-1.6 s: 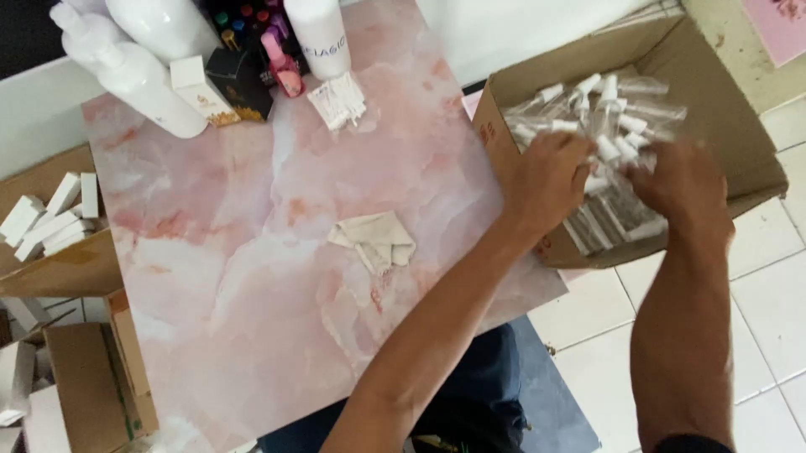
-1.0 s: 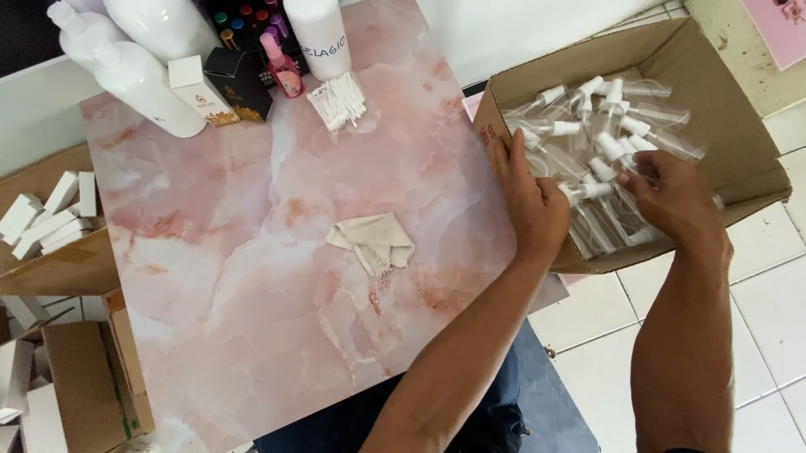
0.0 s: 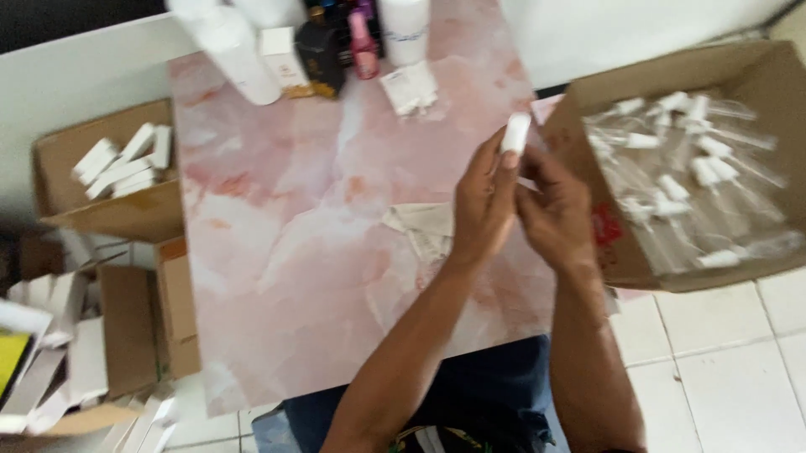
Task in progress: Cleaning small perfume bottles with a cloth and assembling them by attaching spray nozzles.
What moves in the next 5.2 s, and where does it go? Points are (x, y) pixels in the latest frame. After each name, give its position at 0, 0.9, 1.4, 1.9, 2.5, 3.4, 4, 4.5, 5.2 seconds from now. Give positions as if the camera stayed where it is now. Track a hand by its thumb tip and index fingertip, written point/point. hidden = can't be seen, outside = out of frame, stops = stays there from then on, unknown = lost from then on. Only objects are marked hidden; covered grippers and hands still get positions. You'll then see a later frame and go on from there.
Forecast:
small clear perfume bottle: (518, 176) (380, 212) (388, 216) (383, 225) (382, 230) (382, 230) (378, 232) (377, 228) (374, 226)
white spray nozzle with tube: (515, 135) (386, 188) (390, 184) (382, 193) (381, 192) (381, 191) (379, 188) (379, 184) (374, 179)
small clear plastic cap: (519, 120) (385, 179) (387, 176) (378, 178) (442, 116) (446, 150) stops
off-white cleaning cloth: (424, 232) (471, 215) (455, 214) (455, 214) (455, 214) (430, 227) (387, 238) stops
left hand: (510, 156)/(509, 124) (400, 201)/(382, 177) (390, 208)/(396, 192) (383, 197)/(399, 201) (375, 204)/(393, 210) (377, 202)/(392, 206) (368, 201)/(389, 207) (369, 203)/(389, 205) (371, 204)/(374, 201)
right hand: (509, 181)/(513, 145) (425, 185)/(418, 168) (379, 187)/(391, 182) (382, 175)/(374, 179) (448, 113)/(452, 116) (450, 193)/(456, 181) (366, 199)/(374, 195) (367, 192)/(370, 183) (365, 191)/(368, 176)

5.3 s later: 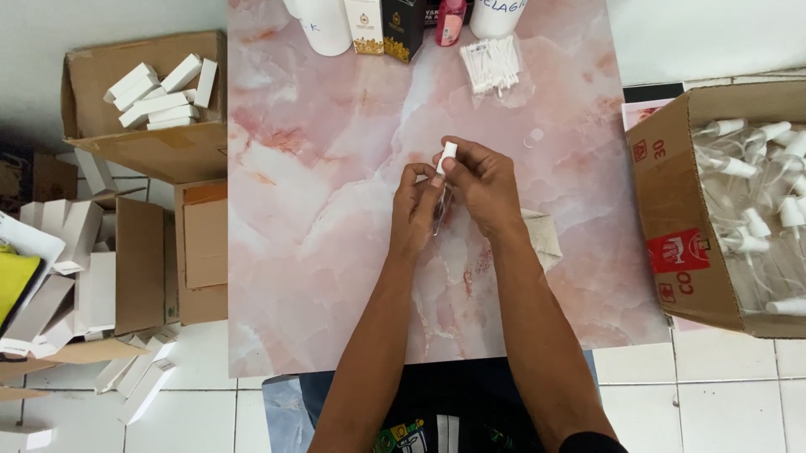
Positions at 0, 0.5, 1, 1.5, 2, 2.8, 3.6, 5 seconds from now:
white spray nozzle with tube: (447, 156) (440, 155) (442, 155) (444, 156) (444, 157) (443, 149) (514, 67) (576, 136)
right hand: (439, 161)/(442, 141) (437, 163)/(438, 149) (424, 170)/(431, 154) (426, 175)/(433, 150) (421, 178)/(433, 152) (435, 159)/(436, 141) (503, 92)/(502, 70) (560, 152)/(587, 136)

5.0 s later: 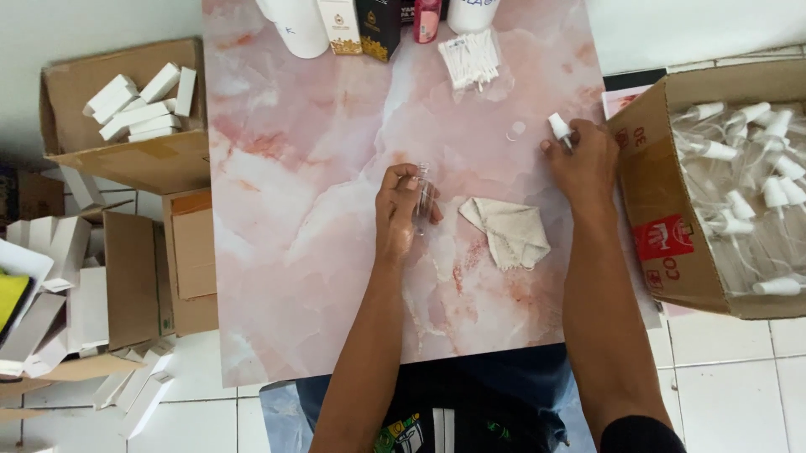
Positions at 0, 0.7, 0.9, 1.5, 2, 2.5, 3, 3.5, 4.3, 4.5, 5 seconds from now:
small clear perfume bottle: (422, 201) (418, 198) (419, 199) (399, 183) (398, 195) (428, 190) (431, 186) (428, 190) (401, 173) (398, 173) (425, 174)
off-white cleaning cloth: (508, 232) (482, 218) (470, 216) (436, 164) (431, 192) (455, 168) (465, 163) (467, 175) (405, 148) (398, 165) (443, 158)
left hand: (412, 180)/(416, 174) (410, 182)/(415, 171) (413, 183)/(415, 171) (423, 182)/(406, 162) (422, 194)/(413, 173) (434, 185)/(425, 164) (420, 170)/(431, 181) (428, 186)/(417, 184) (388, 166)/(395, 162) (381, 167)/(389, 163) (416, 172)/(413, 163)
right hand: (544, 145)/(570, 128) (494, 244)/(507, 211) (498, 220)/(493, 205) (440, 173)/(443, 168) (433, 201)/(447, 155) (460, 167)/(481, 181) (439, 174)/(436, 168) (476, 156)/(470, 160) (420, 150)/(404, 146) (412, 168)/(409, 147) (454, 155)/(442, 153)

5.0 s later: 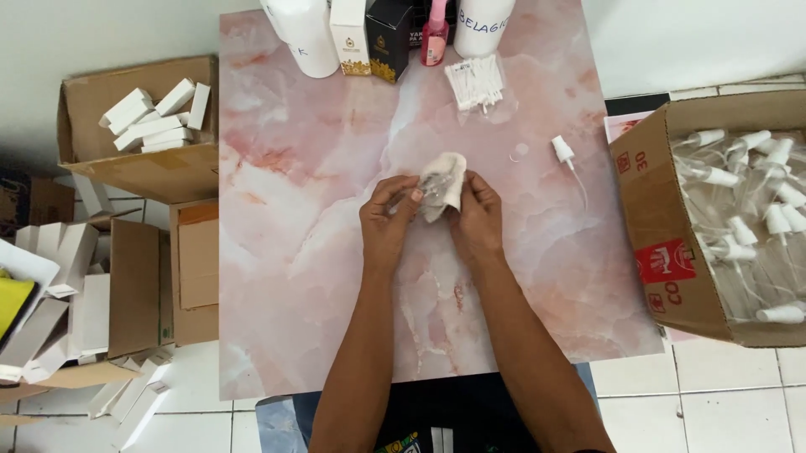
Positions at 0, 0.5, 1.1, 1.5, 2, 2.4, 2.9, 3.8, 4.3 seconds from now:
small clear perfume bottle: (428, 193) (402, 192) (385, 206) (391, 197) (391, 184) (390, 183) (429, 190) (415, 184) (432, 209)
off-white cleaning cloth: (445, 181) (436, 195) (437, 188) (455, 180) (418, 206) (428, 203) (441, 182) (427, 176) (442, 193)
left hand: (420, 190)/(417, 181) (422, 195)/(384, 169) (389, 180)/(385, 182) (381, 178)/(377, 176) (396, 179)/(388, 172) (381, 173)/(405, 175) (433, 197)/(422, 175) (423, 182)/(419, 162) (421, 189)/(430, 204)
right hand: (458, 174)/(446, 172) (434, 187)/(435, 182) (451, 186)/(445, 192) (467, 180)/(474, 182) (420, 206)/(429, 185) (444, 193)/(442, 185) (439, 191)/(445, 171) (428, 198)/(432, 176) (465, 181)/(451, 173)

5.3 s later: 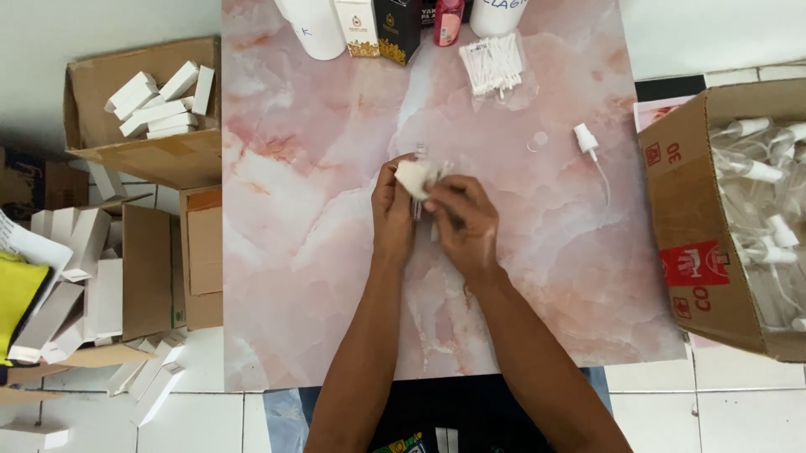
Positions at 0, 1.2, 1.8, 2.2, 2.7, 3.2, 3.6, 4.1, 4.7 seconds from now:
small clear perfume bottle: (418, 191) (416, 181) (398, 180) (393, 179) (410, 188) (417, 181) (443, 186) (403, 187) (416, 184)
off-white cleaning cloth: (418, 181) (451, 200) (432, 205) (434, 204) (461, 170) (436, 162) (464, 156) (429, 186) (434, 189)
left hand: (406, 170)/(416, 159) (435, 178)/(412, 168) (399, 165)/(400, 168) (388, 154)/(398, 164) (377, 159)/(412, 174) (419, 171)/(414, 158) (445, 189)/(435, 169) (387, 161)/(376, 141) (404, 163)/(419, 158)
right hand: (426, 201)/(425, 188) (460, 179)/(457, 171) (434, 197)/(442, 182) (441, 185)/(446, 176) (477, 169)/(476, 155) (437, 187)/(430, 179) (477, 179)/(471, 167) (418, 211)/(415, 188) (424, 195)/(430, 170)

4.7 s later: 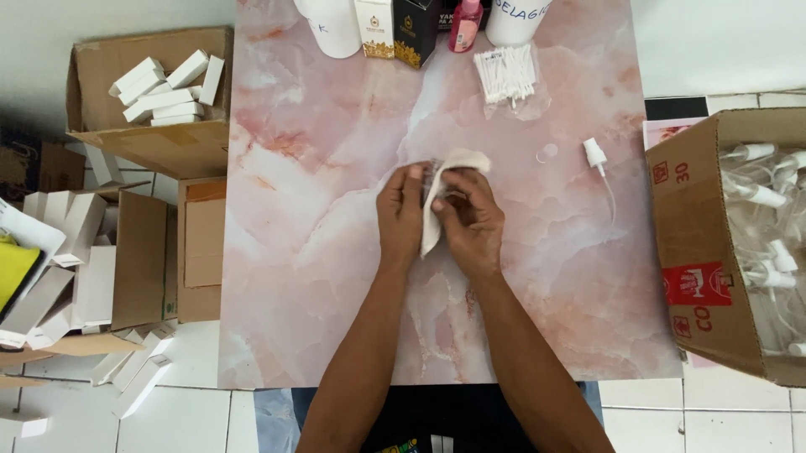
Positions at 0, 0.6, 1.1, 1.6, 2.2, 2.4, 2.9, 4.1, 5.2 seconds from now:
small clear perfume bottle: (427, 186) (440, 212) (445, 194) (449, 177) (454, 176) (439, 174) (437, 185) (437, 183) (459, 198)
off-white cleaning cloth: (445, 193) (444, 200) (439, 190) (456, 191) (475, 180) (449, 186) (446, 194) (441, 205) (476, 188)
left hand: (417, 165)/(432, 161) (427, 169)/(451, 214) (423, 174)/(440, 189) (424, 166)/(444, 203) (463, 184)/(447, 149) (423, 176)/(432, 149) (425, 169)/(440, 151) (430, 172)/(430, 162) (460, 200)/(460, 181)
right hand: (434, 198)/(442, 173) (471, 185)/(458, 173) (456, 189)/(462, 157) (466, 184)/(465, 167) (470, 172)/(470, 160) (454, 187)/(456, 168) (451, 186)/(454, 165) (435, 200)/(439, 185) (493, 166)/(487, 160)

